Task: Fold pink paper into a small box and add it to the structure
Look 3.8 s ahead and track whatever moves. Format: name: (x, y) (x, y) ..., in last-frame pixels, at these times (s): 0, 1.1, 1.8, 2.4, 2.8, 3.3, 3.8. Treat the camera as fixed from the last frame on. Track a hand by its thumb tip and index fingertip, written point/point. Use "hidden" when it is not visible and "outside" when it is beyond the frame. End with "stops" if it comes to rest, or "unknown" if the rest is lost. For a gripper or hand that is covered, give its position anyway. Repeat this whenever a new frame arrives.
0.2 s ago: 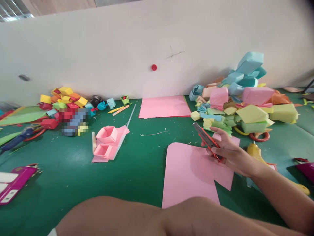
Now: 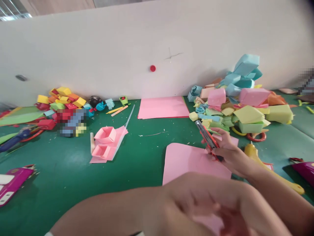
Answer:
orange utility knife: (209, 140) (208, 130) (202, 124) (191, 142) (189, 146) (189, 146) (190, 144)
left hand: outside (157, 138)/(163, 140) (157, 139)/(164, 141) (175, 149)/(180, 141) (171, 148)/(174, 146) (173, 152)/(174, 151) (173, 150)/(173, 151)
right hand: (211, 150)/(212, 130) (213, 142)/(206, 126) (214, 137)/(204, 127) (201, 149)/(196, 142) (212, 155)/(193, 146) (208, 150)/(196, 150) (205, 151)/(196, 150)

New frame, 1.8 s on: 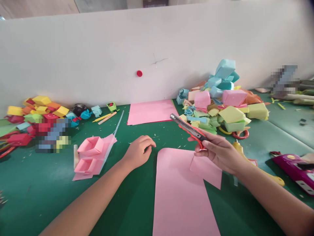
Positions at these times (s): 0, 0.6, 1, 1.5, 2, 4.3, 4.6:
orange utility knife: (189, 130) (183, 147) (181, 152) (181, 153) (181, 151) (238, 186) (244, 195)
left hand: (148, 146)/(155, 148) (166, 156)/(171, 148) (163, 155)/(166, 152) (164, 159)/(165, 159) (164, 158)/(165, 158) (135, 141)/(136, 133) (162, 174)/(159, 149)
right hand: (202, 141)/(193, 131) (192, 154)/(187, 147) (202, 160)/(184, 152) (198, 155)/(187, 155) (196, 156)/(187, 155) (210, 152)/(216, 156) (205, 153)/(201, 151)

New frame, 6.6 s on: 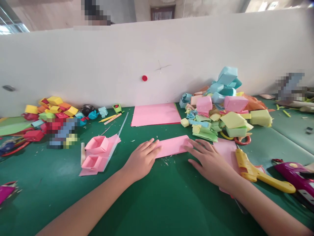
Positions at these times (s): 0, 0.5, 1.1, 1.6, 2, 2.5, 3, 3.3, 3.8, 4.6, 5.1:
large pink paper sheet: (169, 147) (168, 146) (168, 146) (169, 146) (169, 147) (169, 147) (169, 148) (168, 148) (168, 152) (175, 160) (179, 159)
left hand: (153, 155)/(163, 149) (156, 156)/(161, 150) (156, 157)/(161, 152) (156, 157)/(161, 152) (156, 157)/(161, 152) (156, 166)/(162, 152) (156, 166)/(166, 156) (158, 174)/(166, 156) (163, 185)/(168, 160) (164, 195)/(173, 169) (166, 201)/(174, 171)
right hand: (192, 158)/(183, 146) (191, 159)/(182, 150) (192, 160)/(182, 151) (205, 160)/(185, 149) (203, 159)/(185, 149) (206, 159)/(186, 148) (205, 159)/(187, 149) (204, 160)/(186, 149) (204, 159)/(188, 152) (183, 179)/(168, 165) (177, 192)/(159, 170)

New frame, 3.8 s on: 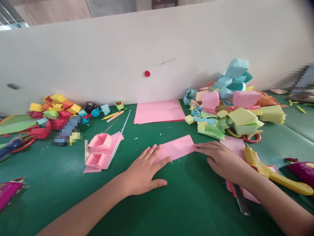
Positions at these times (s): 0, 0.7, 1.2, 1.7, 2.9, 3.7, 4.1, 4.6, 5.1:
large pink paper sheet: (173, 149) (179, 159) (184, 157) (184, 161) (179, 161) (181, 161) (179, 162) (180, 161) (176, 169)
left hand: (167, 183)/(173, 158) (169, 193)/(178, 167) (171, 199)/(179, 169) (172, 198)/(179, 169) (171, 197)/(180, 170) (166, 195)/(175, 169) (161, 167)/(163, 165) (160, 162)/(160, 166) (157, 160)/(164, 157)
right hand: (210, 157)/(193, 150) (189, 178)/(173, 163) (184, 192)/(165, 169) (204, 229)/(177, 212) (195, 154)/(185, 146) (200, 143)/(197, 144) (197, 148)/(193, 149) (201, 145)/(204, 154) (193, 156)/(192, 159)

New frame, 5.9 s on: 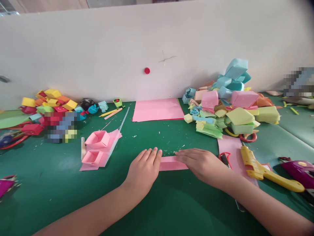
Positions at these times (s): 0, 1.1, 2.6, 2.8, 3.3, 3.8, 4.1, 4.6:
left hand: (151, 162)/(161, 153) (168, 173)/(171, 155) (168, 183)/(172, 160) (168, 183)/(172, 161) (168, 189)/(175, 165) (158, 195)/(167, 173) (148, 191)/(156, 173) (144, 187)/(155, 173)
right hand: (189, 161)/(176, 160) (185, 170)/(170, 165) (193, 173)/(171, 170) (194, 173)/(171, 170) (195, 174)/(171, 171) (197, 176)/(180, 168) (204, 181)/(188, 170) (209, 185)/(192, 174)

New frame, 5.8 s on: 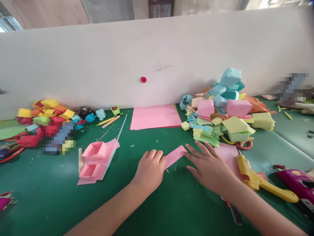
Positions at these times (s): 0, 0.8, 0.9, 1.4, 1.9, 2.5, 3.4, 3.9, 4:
large pink paper sheet: (171, 159) (168, 161) (169, 159) (169, 158) (168, 161) (170, 167) (167, 155) (169, 166) (169, 166)
left hand: (159, 164)/(165, 163) (177, 188)/(173, 160) (176, 188)/(173, 159) (171, 176)/(173, 158) (163, 172)/(165, 155) (160, 165)/(163, 165) (153, 156)/(157, 156) (150, 162)/(154, 165) (152, 162)/(157, 162)
right hand: (189, 165)/(182, 153) (172, 173)/(170, 152) (171, 173)/(170, 152) (171, 173)/(170, 151) (178, 165)/(176, 152) (183, 166)/(180, 164) (184, 155)/(178, 156) (186, 162)/(188, 170) (186, 162)/(186, 166)

